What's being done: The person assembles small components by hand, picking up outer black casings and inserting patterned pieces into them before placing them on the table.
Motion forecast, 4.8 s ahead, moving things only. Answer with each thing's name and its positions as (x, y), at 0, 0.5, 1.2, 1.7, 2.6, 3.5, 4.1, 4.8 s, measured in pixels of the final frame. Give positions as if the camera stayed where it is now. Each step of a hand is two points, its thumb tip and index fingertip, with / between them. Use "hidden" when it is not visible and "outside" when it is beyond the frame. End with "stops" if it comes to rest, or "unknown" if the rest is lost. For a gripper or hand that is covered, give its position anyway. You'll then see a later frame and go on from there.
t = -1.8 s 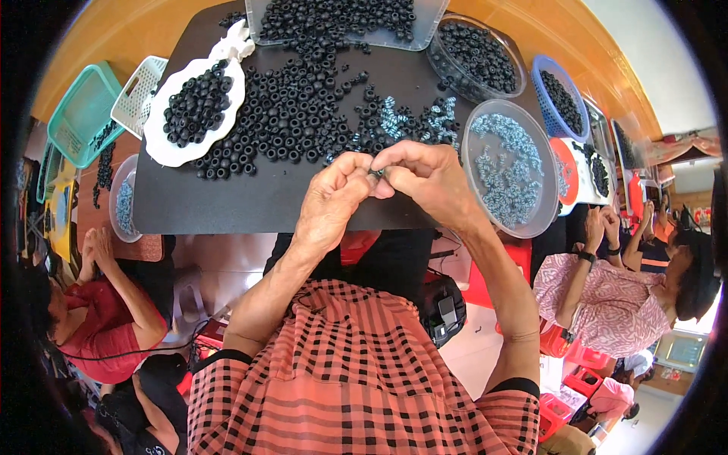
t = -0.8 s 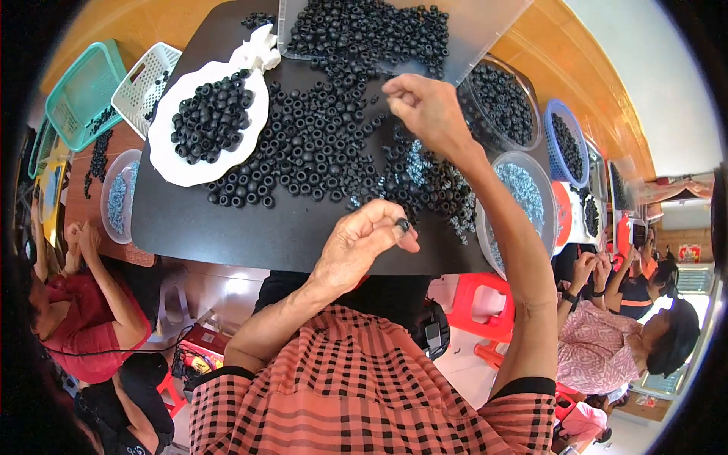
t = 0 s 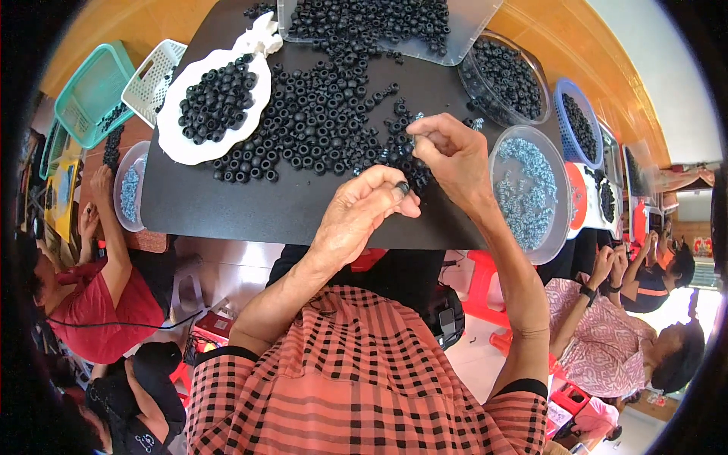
black round casing: (403, 188) (412, 233) (393, 240) (394, 236) (379, 180) stops
small black insert: hidden hidden hidden hidden (387, 161) (390, 166) (390, 174) (391, 178)
left hand: (393, 187)/(405, 181) (404, 236)/(415, 232) (388, 243)/(396, 246) (388, 239)/(396, 239) (371, 183)/(383, 174) stops
right hand: (419, 144)/(412, 134) (353, 161)/(345, 147) (338, 167)/(336, 163) (342, 161)/(338, 158) (393, 164)/(389, 154) (401, 163)/(391, 154) (398, 177)/(393, 165) (399, 181)/(394, 171)

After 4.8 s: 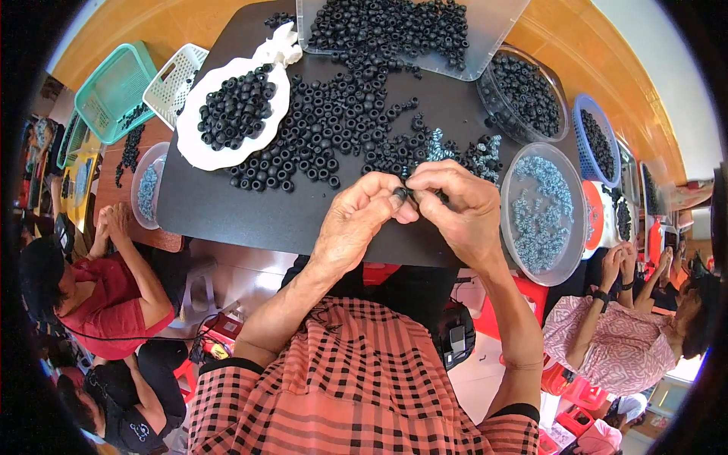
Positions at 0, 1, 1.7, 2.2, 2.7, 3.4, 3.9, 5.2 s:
right hand: (417, 196)/(413, 185) (412, 207)/(410, 178) (401, 203)/(400, 185) (400, 203)/(406, 175) (411, 196)/(413, 175) (418, 199)/(416, 185) (413, 200)/(415, 184) (405, 201)/(408, 178)

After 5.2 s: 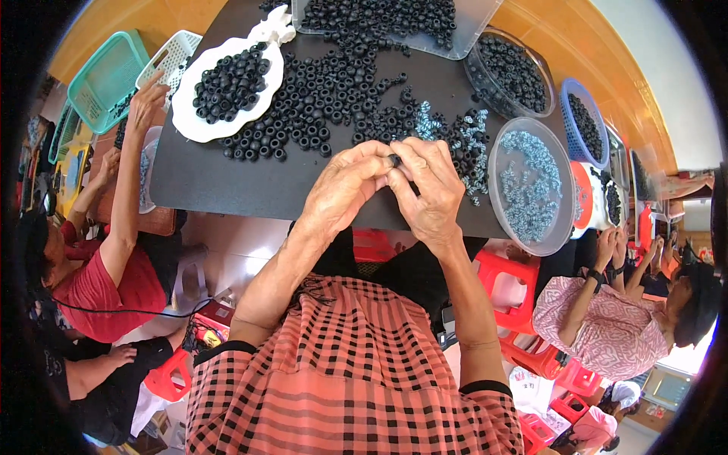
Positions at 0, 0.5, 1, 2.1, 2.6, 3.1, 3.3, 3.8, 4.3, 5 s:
black round casing: hidden hidden hidden hidden hidden (401, 91) (399, 107) (404, 162) (388, 168) (388, 170)
left hand: (381, 159)/(395, 156) (377, 156)/(391, 157) (382, 154)/(392, 170) (362, 153)/(387, 172) (380, 159)/(401, 179) (389, 163)/(404, 178) (384, 161)/(399, 168) (385, 155)/(404, 153) (380, 170)/(394, 167) (382, 172)/(394, 168)
right hand: (394, 168)/(396, 143) (390, 167)/(395, 143) (393, 163)/(396, 141) (490, 115)/(496, 101) (424, 71)/(419, 58) (410, 101)/(402, 87) (405, 118)/(403, 99) (406, 172)/(409, 146) (524, 158)/(522, 147) (528, 155)/(526, 149)

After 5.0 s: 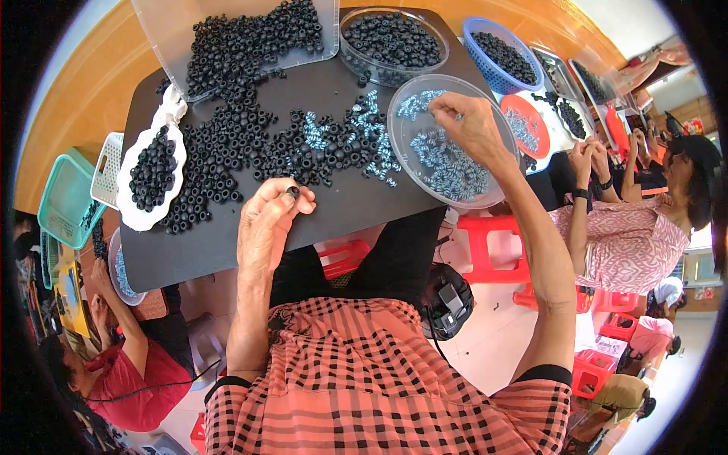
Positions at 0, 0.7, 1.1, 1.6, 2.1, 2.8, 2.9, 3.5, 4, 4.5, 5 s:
black round casing: (292, 192) (297, 193) (301, 187) (293, 186) (307, 192) (313, 193) (311, 191) (289, 182) (295, 187) stops
small black insert: hidden hidden hidden hidden hidden hidden (293, 93) (292, 179) (294, 179) stops
blue patterned insert: hidden (432, 132) (349, 148) hidden hidden hidden hidden hidden hidden hidden hidden
left hand: (286, 196)/(298, 188) (292, 196)/(301, 191) (295, 191)/(306, 182) (284, 189)/(296, 177) (300, 197)/(311, 193) (307, 199)/(318, 192) (305, 197)/(316, 190) (283, 188)/(295, 177) (288, 193)/(302, 186) stops
right hand: (439, 114)/(436, 108) (441, 134)/(436, 126) (359, 150)/(351, 142) (303, 186)/(294, 179) (304, 85)/(294, 77) (299, 99)/(289, 95) (299, 97)/(289, 91) (301, 176)/(291, 174) (306, 179)/(294, 179) (311, 188)/(292, 180) (311, 190)/(289, 165)

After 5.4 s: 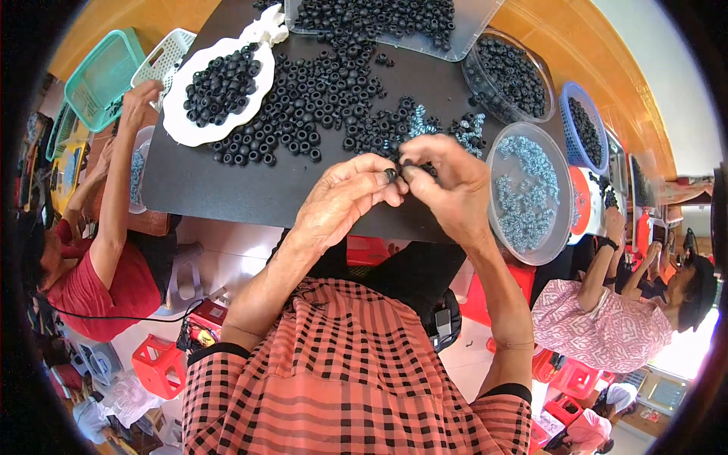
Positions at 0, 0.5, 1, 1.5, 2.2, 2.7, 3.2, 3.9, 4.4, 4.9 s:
left hand: (380, 176)/(397, 171) (380, 172)/(395, 168) (381, 172)/(394, 173) (386, 177)/(396, 175) (381, 172)/(393, 170) (378, 165)/(393, 161) (381, 169)/(394, 164) (366, 163)/(384, 165) (378, 168)/(395, 172) (389, 174)/(405, 177)
right hand: (408, 174)/(408, 152) (409, 176)/(401, 164) (407, 175)/(404, 169) (403, 177)/(400, 166) (402, 179)/(400, 161) (396, 182)/(400, 145) (388, 176)/(392, 148) (389, 183)/(397, 158) (493, 64)/(502, 51) (395, 78)/(390, 63)

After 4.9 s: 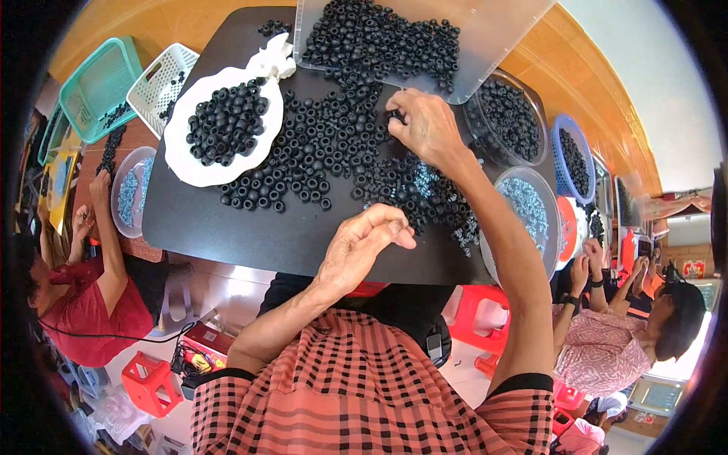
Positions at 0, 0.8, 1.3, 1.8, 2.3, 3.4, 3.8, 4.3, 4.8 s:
black round casing: (395, 115) (395, 225) (392, 226) (393, 221) (388, 225) (382, 221) stops
left hand: (394, 222)/(407, 224) (390, 222)/(400, 216) (392, 232)/(394, 220) (389, 223)/(395, 215) (387, 230)/(390, 219) (374, 223)/(388, 213) stops
right hand: (397, 121)/(393, 105) (405, 231)/(405, 221) (401, 236)/(407, 226) (402, 234)/(406, 221) (395, 235)/(401, 226) (416, 216)/(419, 210) (389, 184)/(391, 178) (508, 220)/(508, 210) (522, 212)/(522, 206)

